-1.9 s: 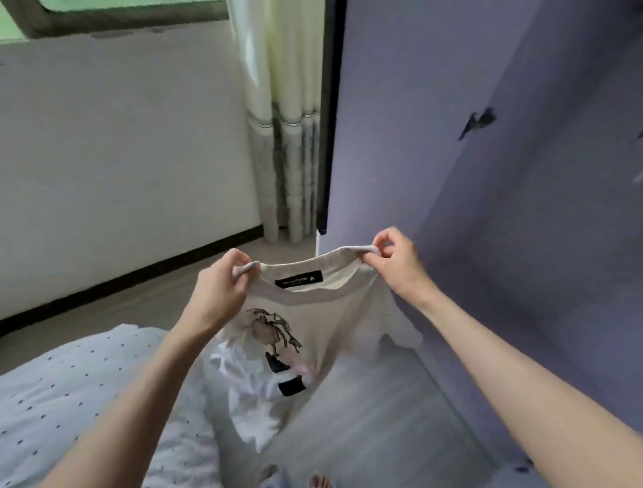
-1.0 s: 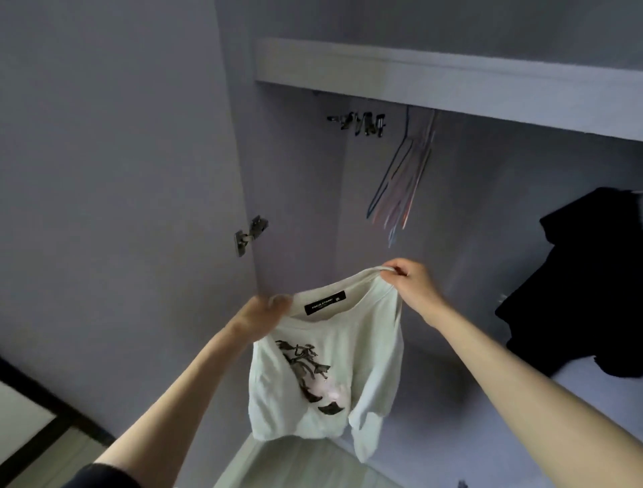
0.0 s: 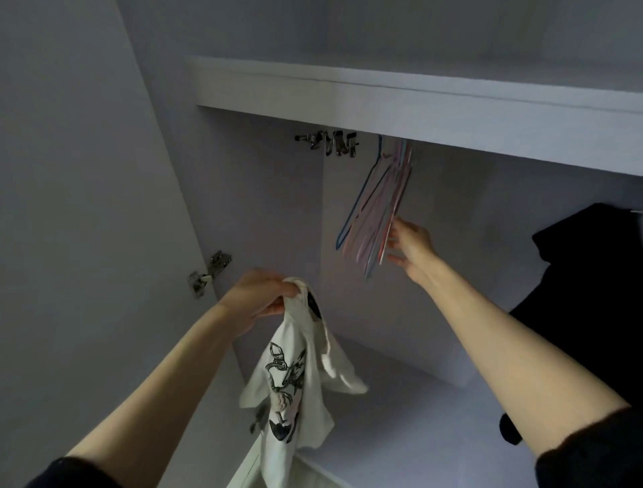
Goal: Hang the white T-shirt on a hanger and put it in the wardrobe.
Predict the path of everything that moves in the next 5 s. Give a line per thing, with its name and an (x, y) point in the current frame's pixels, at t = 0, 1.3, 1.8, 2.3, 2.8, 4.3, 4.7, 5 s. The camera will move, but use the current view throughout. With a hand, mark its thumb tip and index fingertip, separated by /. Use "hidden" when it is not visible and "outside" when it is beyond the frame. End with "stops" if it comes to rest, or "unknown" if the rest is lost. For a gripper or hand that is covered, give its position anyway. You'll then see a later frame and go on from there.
white printed T-shirt: (296, 377) (316, 376) (301, 405) (307, 433) (308, 420) (276, 404) (266, 400) (307, 387)
white hanger: (395, 209) (420, 211) (455, 324) (427, 369) (386, 323) (315, 270) (327, 316) (366, 305)
left hand: (295, 295)/(299, 291) (298, 296)/(306, 293) (306, 317)/(313, 313) (298, 335)/(305, 329) (284, 331)/(292, 329) (248, 281)/(258, 279) (218, 275)/(228, 274) (207, 292)/(214, 285)
right hand: (391, 220)/(383, 226) (409, 224)/(408, 210) (436, 308)/(445, 296) (445, 343)/(440, 345) (422, 324)/(416, 330) (354, 283)/(352, 289) (356, 308)/(349, 321) (372, 285)/(374, 309)

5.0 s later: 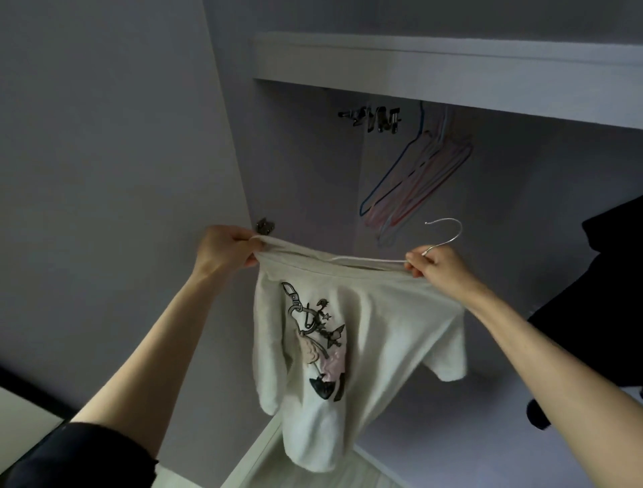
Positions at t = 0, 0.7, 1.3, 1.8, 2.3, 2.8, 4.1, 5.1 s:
white printed T-shirt: (342, 337) (379, 343) (395, 355) (378, 358) (367, 346) (363, 357) (565, 383) (565, 344)
white hanger: (402, 264) (403, 257) (446, 258) (414, 260) (391, 242) (387, 249) (642, 277) outside
left hand: (257, 248)/(264, 241) (352, 269)/(344, 269) (270, 268)/(274, 273) (343, 281)/(343, 254) (311, 248)/(314, 242) (312, 256)/(315, 250) (534, 190)/(641, 121) (513, 183)/(630, 122)
right hand: (407, 253)/(407, 274) (400, 243)/(407, 264) (445, 248)/(446, 266) (412, 246)/(410, 262) (452, 273)/(459, 283) (434, 279)/(430, 255) (612, 288)/(612, 281) outside

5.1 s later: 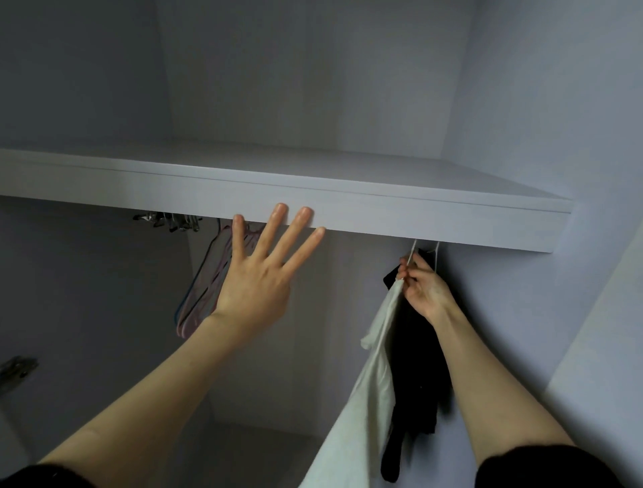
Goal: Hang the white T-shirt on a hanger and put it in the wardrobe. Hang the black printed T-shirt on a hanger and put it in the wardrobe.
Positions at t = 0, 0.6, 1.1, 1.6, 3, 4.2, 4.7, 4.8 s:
white printed T-shirt: (367, 402) (391, 362) (404, 399) stops
white hanger: (409, 267) (425, 258) (432, 253) hidden hidden hidden hidden hidden
left hand: (271, 272)/(316, 222) (273, 275)/(316, 222) (273, 284)/(311, 226) outside/(117, 473) unknown
right hand: (403, 276)/(406, 253) (424, 273)/(421, 249) (392, 291)/(390, 268) (173, 470)/(163, 456) unknown

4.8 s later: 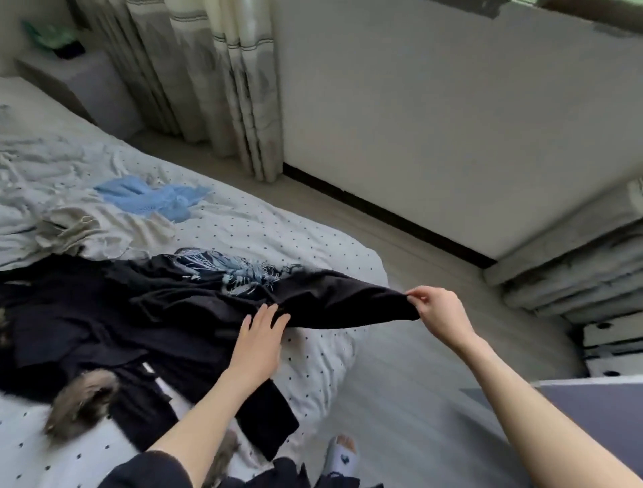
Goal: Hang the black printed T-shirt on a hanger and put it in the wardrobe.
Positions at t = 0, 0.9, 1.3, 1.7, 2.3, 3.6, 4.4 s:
black butterfly-print T-shirt: (256, 287) (218, 274) (206, 277) (222, 282) (253, 296) outside outside
left hand: (276, 336)/(285, 304) (185, 322)/(185, 312) (183, 337)/(191, 326) (152, 302)/(160, 299) (309, 274)/(315, 273) outside outside
right hand: (412, 297)/(405, 300) (210, 311)/(211, 301) (220, 301)/(220, 299) (196, 345)/(214, 325) (308, 293)/(307, 288) outside outside

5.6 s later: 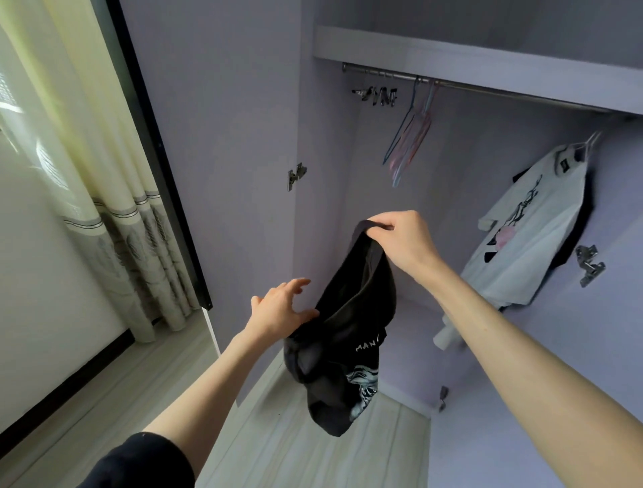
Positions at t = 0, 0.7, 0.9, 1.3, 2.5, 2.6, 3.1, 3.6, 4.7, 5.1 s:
black butterfly-print T-shirt: (347, 337) (349, 323) (359, 328) (355, 347) (313, 336) (313, 335) (334, 320) (359, 308) (350, 334) (380, 298)
left hand: (314, 308)/(308, 284) (277, 283)/(283, 278) (267, 274)/(271, 272) (287, 299)/(292, 305) (340, 231)/(338, 238) (333, 226)/(335, 233) (309, 220)/(310, 218) (286, 220)/(306, 211) (289, 256)/(314, 250) (331, 253)/(350, 255)
right hand: (371, 230)/(358, 228) (438, 227)/(431, 233) (459, 239)/(447, 240) (470, 263)/(464, 271) (336, 283)/(338, 265) (336, 278)/(341, 283) (368, 227)/(351, 227) (448, 247)/(444, 247) (443, 252)/(435, 249) (450, 213)/(436, 210)

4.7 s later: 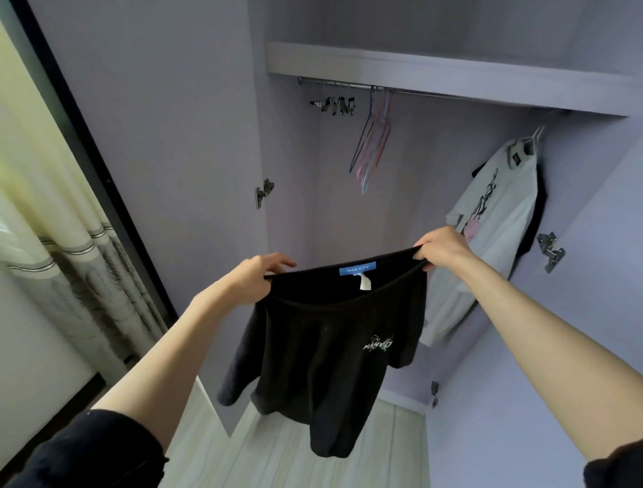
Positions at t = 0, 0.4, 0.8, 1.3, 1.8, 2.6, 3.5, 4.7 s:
black butterfly-print T-shirt: (337, 352) (362, 310) (387, 267) (370, 251) (347, 235) (327, 225) (357, 257) (374, 253)
coral-red hanger: (383, 140) (383, 140) (383, 140) (383, 140) (383, 140) (389, 136) (425, 260) (408, 225)
left hand: (265, 280)/(290, 270) (308, 271)/(327, 271) (346, 255)/(354, 252) (321, 201)/(320, 207) (320, 179)/(322, 178) (319, 177)/(323, 174) (350, 211)/(353, 209) (332, 193)/(333, 195)
right hand: (418, 257)/(410, 255) (419, 216)/(406, 215) (429, 195)/(416, 196) (419, 197)/(414, 196) (382, 200)/(383, 193) (390, 151)/(386, 138) (438, 235)/(425, 243) (409, 213)/(415, 226)

